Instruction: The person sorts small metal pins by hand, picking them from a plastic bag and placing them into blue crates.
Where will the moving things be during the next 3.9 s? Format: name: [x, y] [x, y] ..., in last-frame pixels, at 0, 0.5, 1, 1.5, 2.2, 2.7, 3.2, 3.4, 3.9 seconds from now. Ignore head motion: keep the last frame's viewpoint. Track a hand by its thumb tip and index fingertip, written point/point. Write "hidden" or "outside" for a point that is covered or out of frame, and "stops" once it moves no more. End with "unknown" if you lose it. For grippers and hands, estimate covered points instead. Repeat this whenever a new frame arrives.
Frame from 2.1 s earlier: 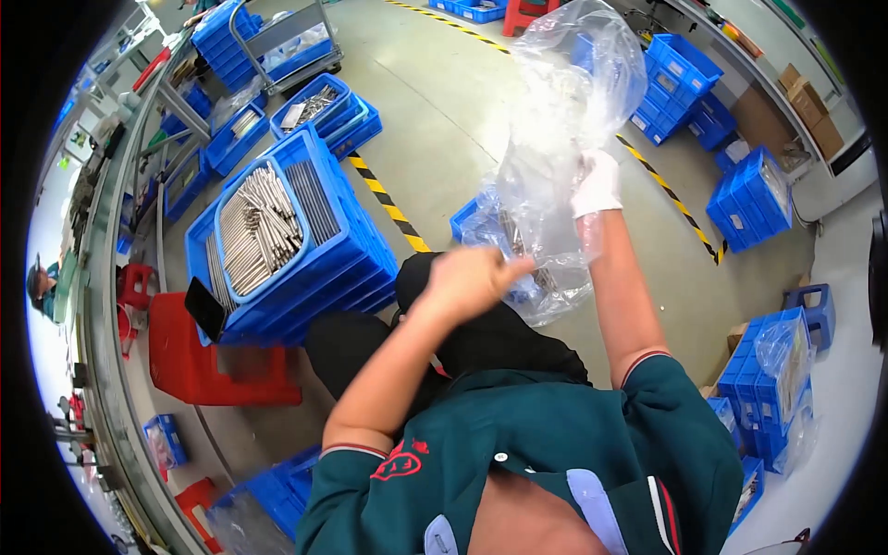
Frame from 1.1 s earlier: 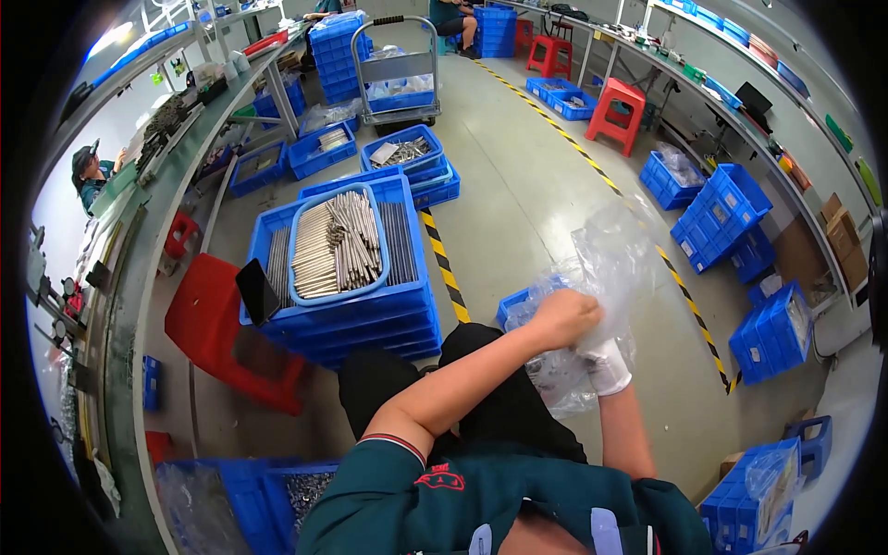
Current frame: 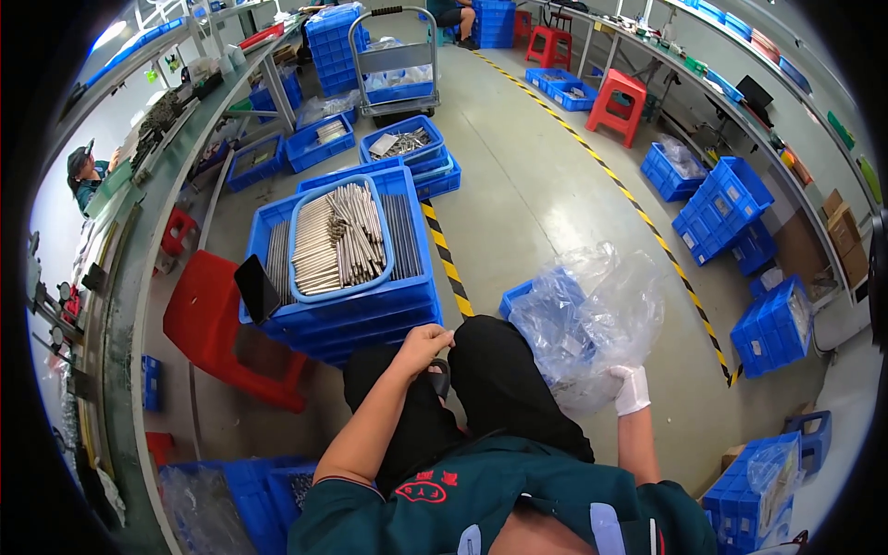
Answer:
clear plastic bag of metal pins: [594, 327] [616, 316] [618, 325] [609, 296] [570, 263] [563, 292] [555, 275] [558, 286] [567, 284]
right hand: [608, 371]/[607, 359] [631, 350]/[626, 343] [643, 354]/[638, 350] [633, 316]/[630, 314] [589, 260]/[589, 259] [581, 276]/[577, 276] [569, 278]/[567, 275] stops

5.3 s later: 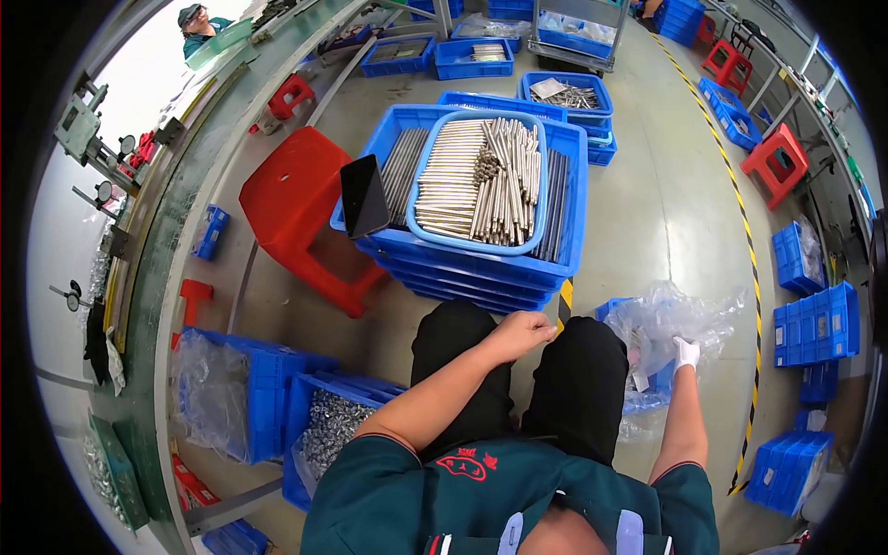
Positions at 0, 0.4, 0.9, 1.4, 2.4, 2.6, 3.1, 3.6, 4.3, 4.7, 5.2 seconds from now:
left hand: [553, 330]/[548, 337] [553, 332]/[546, 338] [556, 321]/[548, 327] [548, 327]/[542, 334] [546, 337]/[547, 341] [542, 338]/[547, 338] [541, 339]/[543, 339] [538, 336]/[543, 332] [539, 336]/[546, 339] [562, 336]/[563, 348] [599, 353]/[598, 357]
right hand: [672, 337]/[681, 337] [691, 318]/[713, 309] [529, 195]/[529, 189] [525, 202]/[527, 188] [513, 208]/[517, 204] [510, 209]/[518, 207] [509, 210]/[519, 208] [511, 211]/[518, 207] [510, 213]/[519, 208] [530, 219]/[535, 199] [593, 269]/[603, 242]

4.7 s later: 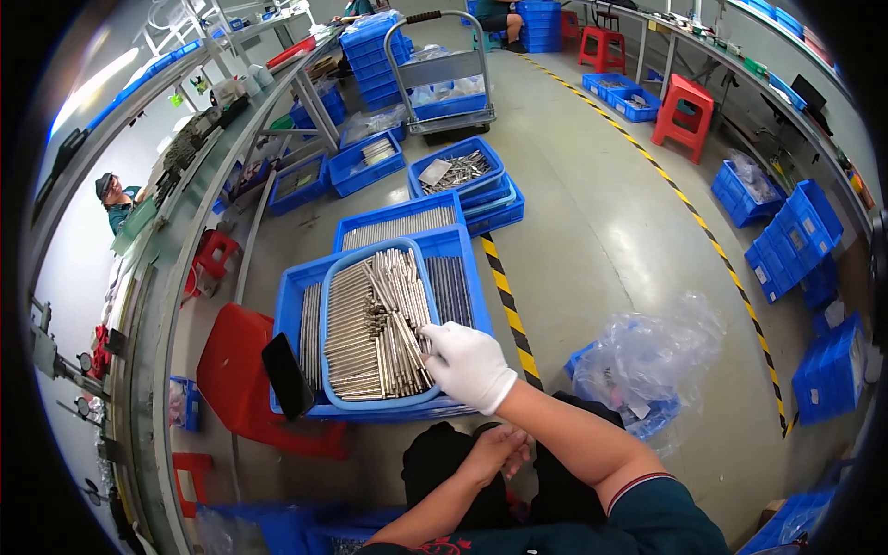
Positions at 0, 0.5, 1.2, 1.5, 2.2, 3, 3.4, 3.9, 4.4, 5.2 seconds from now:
clear plastic bag of metal pins: [647, 361] [647, 361] [652, 399] [642, 380] [645, 374] [647, 372] [647, 374] [649, 371] [653, 364] [633, 395]
left hand: [522, 432]/[529, 440] [570, 424]/[572, 426] [506, 448]/[509, 450] [505, 449]/[509, 449] [518, 436]/[524, 438] [525, 439]/[530, 441] [526, 438]/[531, 440] [526, 439]/[532, 442] [527, 437]/[532, 441] [512, 448]/[518, 448]
right hand: [432, 354]/[429, 332] [513, 375]/[508, 350] [631, 395]/[634, 381] [627, 400]/[629, 390] [635, 433]/[634, 435] [639, 434]/[638, 433] [642, 431]/[640, 429] [649, 439]/[649, 439] [665, 414]/[664, 418] [672, 423]/[670, 423]

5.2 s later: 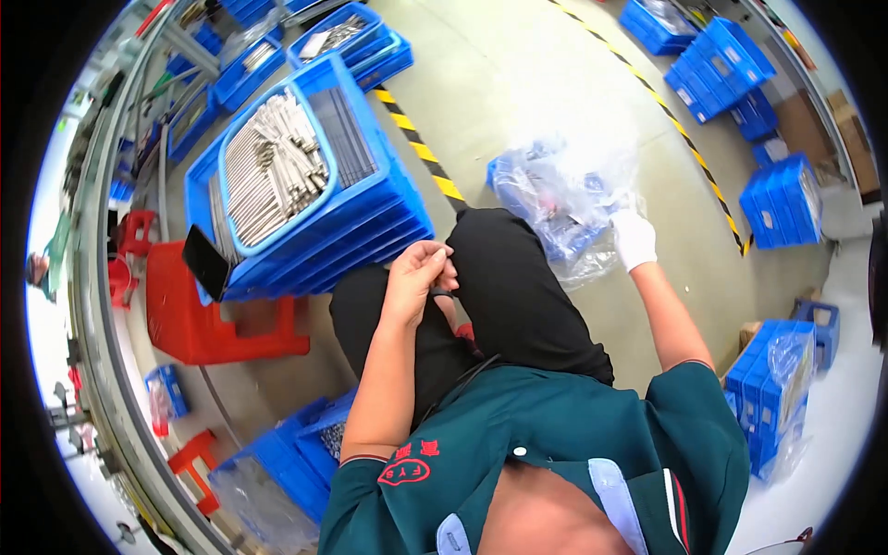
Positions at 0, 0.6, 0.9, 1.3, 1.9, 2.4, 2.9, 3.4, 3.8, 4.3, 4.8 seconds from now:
left hand: [444, 251]/[451, 251] [440, 253]/[446, 253] [445, 253]/[450, 254] [444, 262]/[450, 263] [436, 270]/[441, 273] [446, 266]/[452, 267] [452, 262]/[458, 263] [449, 249]/[454, 252] [448, 247]/[454, 249] [470, 226]/[477, 232] [481, 223]/[485, 230]
right hand: [619, 221]/[616, 222] [581, 229]/[593, 205] [546, 154]/[544, 154] [537, 134]/[530, 130] [523, 211]/[525, 215] [544, 225]/[543, 224] [542, 239]/[536, 241] [546, 194]/[546, 189] [517, 191]/[513, 184] [344, 171]/[318, 156] [490, 178]/[478, 173]

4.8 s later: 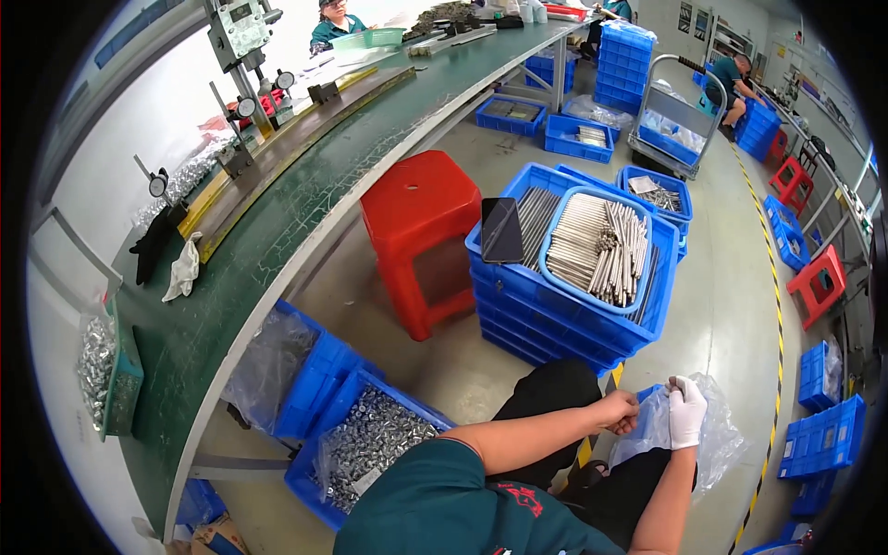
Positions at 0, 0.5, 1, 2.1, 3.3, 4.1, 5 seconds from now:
clear plastic bag of metal pins: [691, 433] [691, 433] [691, 433] [675, 441] [658, 427] [672, 445] [674, 439]
left hand: [640, 408]/[637, 413] [638, 408]/[642, 410] [636, 411]/[641, 409] [659, 402]/[655, 405] [672, 428]/[654, 416] [653, 383]/[640, 395] [649, 379]/[636, 393]
right hand: [675, 389]/[673, 379] [671, 397]/[669, 389] [668, 406]/[665, 398] [708, 448]/[711, 433] [722, 456]/[733, 439] [751, 465]/[750, 470] [743, 462]/[749, 462]

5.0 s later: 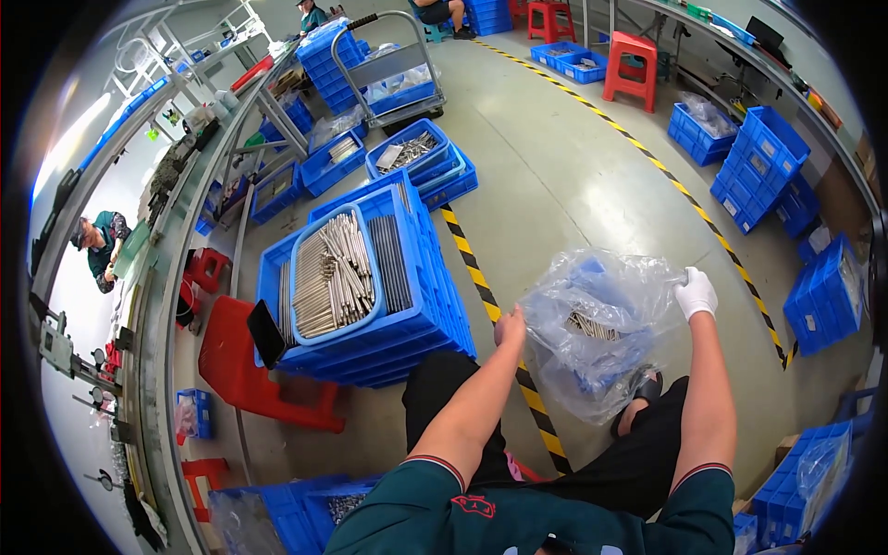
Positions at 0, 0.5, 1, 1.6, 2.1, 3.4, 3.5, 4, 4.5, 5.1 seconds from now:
clear plastic bag of metal pins: [597, 322] [597, 324] [600, 319] [598, 328] [606, 321] [622, 327] [593, 331] [520, 340] [517, 345] [534, 364]
left hand: [517, 304]/[520, 322] [525, 311]/[510, 293] [543, 283]/[536, 286] [571, 310]/[571, 272] [595, 283]/[587, 288] [602, 312]/[611, 302] [564, 315]/[578, 306] [471, 335]/[479, 321] [482, 329]/[483, 316] [523, 320]/[530, 313]
right hand: [680, 283]/[687, 276] [675, 289]/[685, 273] [675, 272]/[676, 270] [621, 277]/[620, 272] [653, 330]/[652, 310] [566, 321]/[563, 306] [565, 331]/[562, 317] [576, 387]/[580, 380] [605, 359]/[604, 361] [524, 416]/[519, 406]

